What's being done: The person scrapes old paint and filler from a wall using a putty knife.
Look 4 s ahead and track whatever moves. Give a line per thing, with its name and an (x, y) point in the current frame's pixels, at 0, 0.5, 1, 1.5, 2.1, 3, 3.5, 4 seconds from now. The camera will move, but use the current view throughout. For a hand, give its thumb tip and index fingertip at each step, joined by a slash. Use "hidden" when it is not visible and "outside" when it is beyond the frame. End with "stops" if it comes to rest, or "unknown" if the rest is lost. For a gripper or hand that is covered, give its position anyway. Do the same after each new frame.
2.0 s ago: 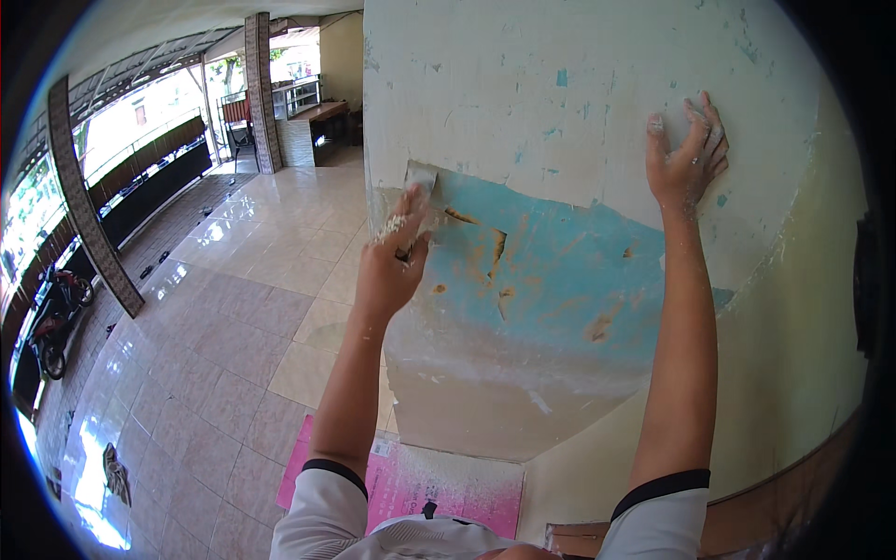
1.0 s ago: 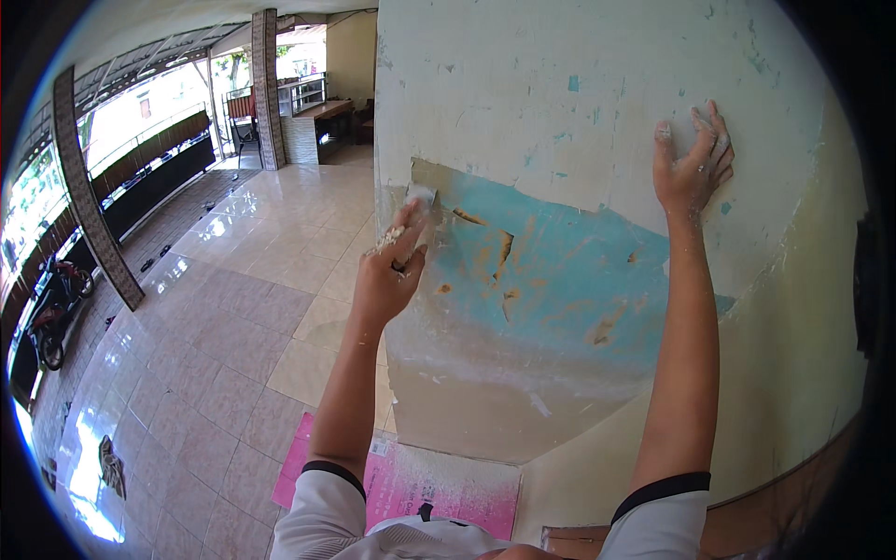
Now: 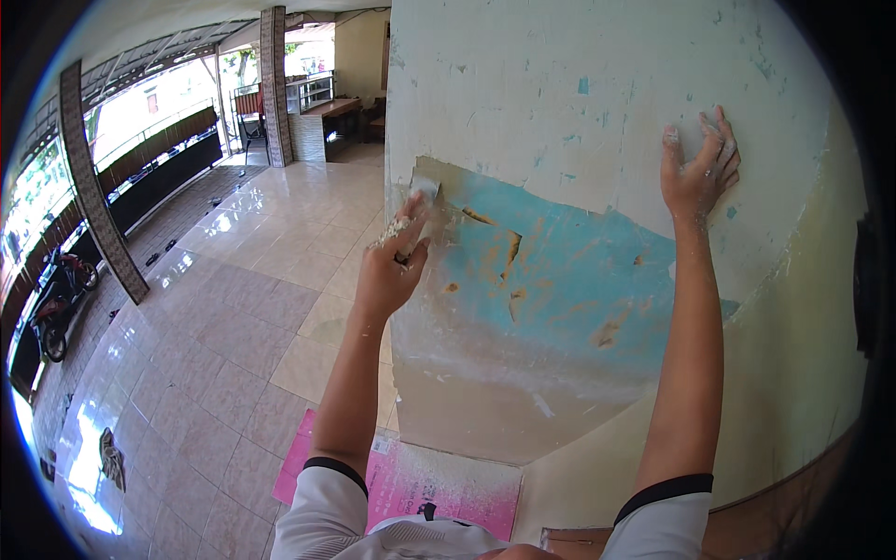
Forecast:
putty knife with black and red handle: (414, 220) (410, 230) (406, 225) (408, 204) (400, 224) (396, 237) (397, 208) (396, 205)
left hand: (420, 244)/(426, 212) (420, 250)/(425, 217) (413, 246)/(419, 214) (417, 232)/(421, 199) (407, 247)/(412, 218) (405, 255)/(409, 227) (406, 235)/(409, 205) (402, 230)/(408, 202)

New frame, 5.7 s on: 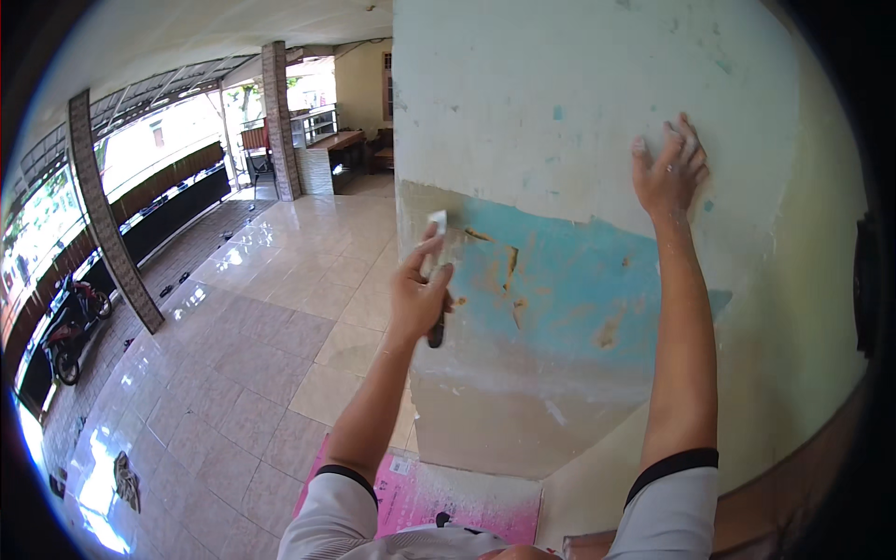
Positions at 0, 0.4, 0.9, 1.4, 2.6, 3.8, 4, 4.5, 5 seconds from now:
putty knife with black and red handle: (435, 277) (543, 270) (666, 247) (673, 270) (681, 270) (668, 302) (685, 263) stops
left hand: (447, 270)/(443, 242) (539, 242)/(531, 219) (609, 244)/(613, 206) (555, 251)/(564, 215) (540, 238)/(544, 203) (538, 240)/(541, 205) stops
right hand: (642, 143)/(670, 124) (561, 262)/(566, 262) (660, 284)/(676, 248) (663, 297)/(680, 263) (664, 295)/(679, 262) (656, 314)/(672, 286) (669, 285)/(687, 254) stops

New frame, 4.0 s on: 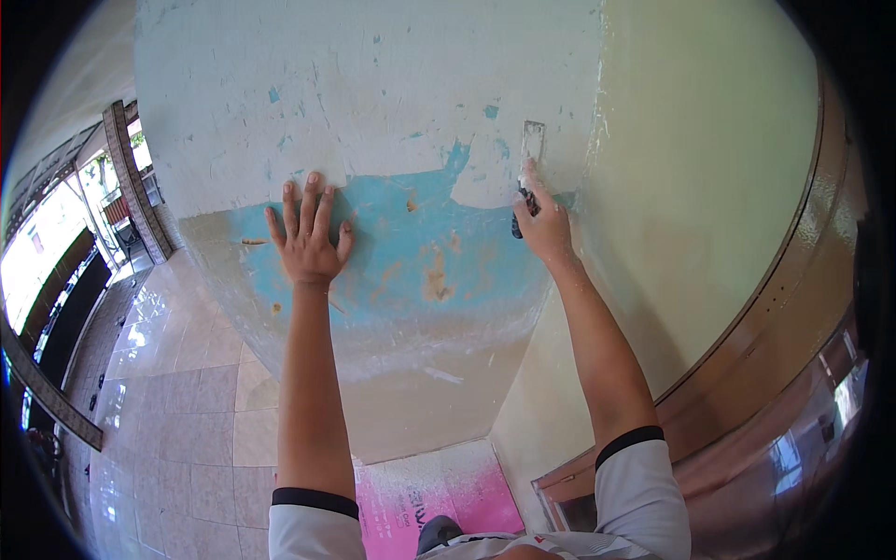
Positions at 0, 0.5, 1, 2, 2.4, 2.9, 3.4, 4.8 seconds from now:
putty knife with black and red handle: (526, 179) (528, 184) (527, 186) (527, 257) (536, 251) (539, 252) (553, 254) (557, 251)
right hand: (516, 208)/(526, 169) (514, 211)/(526, 173) (516, 213)/(528, 174) (517, 263)/(521, 229) (524, 256)/(529, 228) (526, 239)/(534, 216) (538, 232)/(546, 210) (549, 232)/(560, 209)

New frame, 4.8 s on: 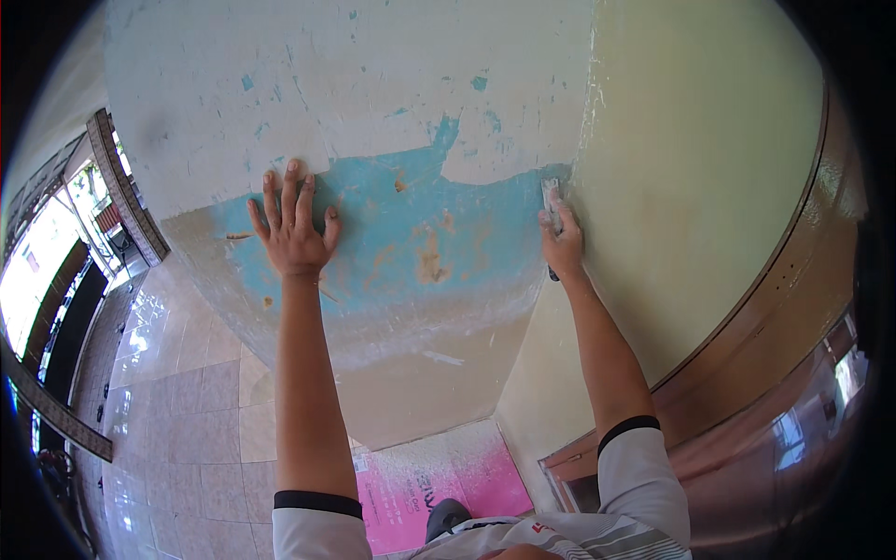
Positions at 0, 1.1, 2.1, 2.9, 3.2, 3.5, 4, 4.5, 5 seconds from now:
putty knife with black and red handle: (553, 228) (551, 219) (541, 216) (529, 224) (523, 225) (515, 231) (503, 243) (484, 245) (461, 247)
left hand: (325, 205)/(311, 179) (324, 207)/(310, 180) (328, 205)/(312, 179) (332, 207)/(316, 180) (337, 210)/(322, 186) (334, 225)/(324, 194) (314, 232)/(309, 193) (310, 232)/(306, 195) unknown
right hand: (544, 209)/(555, 185) (539, 207)/(545, 182) (529, 211)/(533, 185) (515, 216)/(521, 189) (509, 220)/(516, 193) (502, 221)/(509, 197) (488, 224)/(499, 200) (469, 223)/(483, 202) (449, 220)/(467, 200)

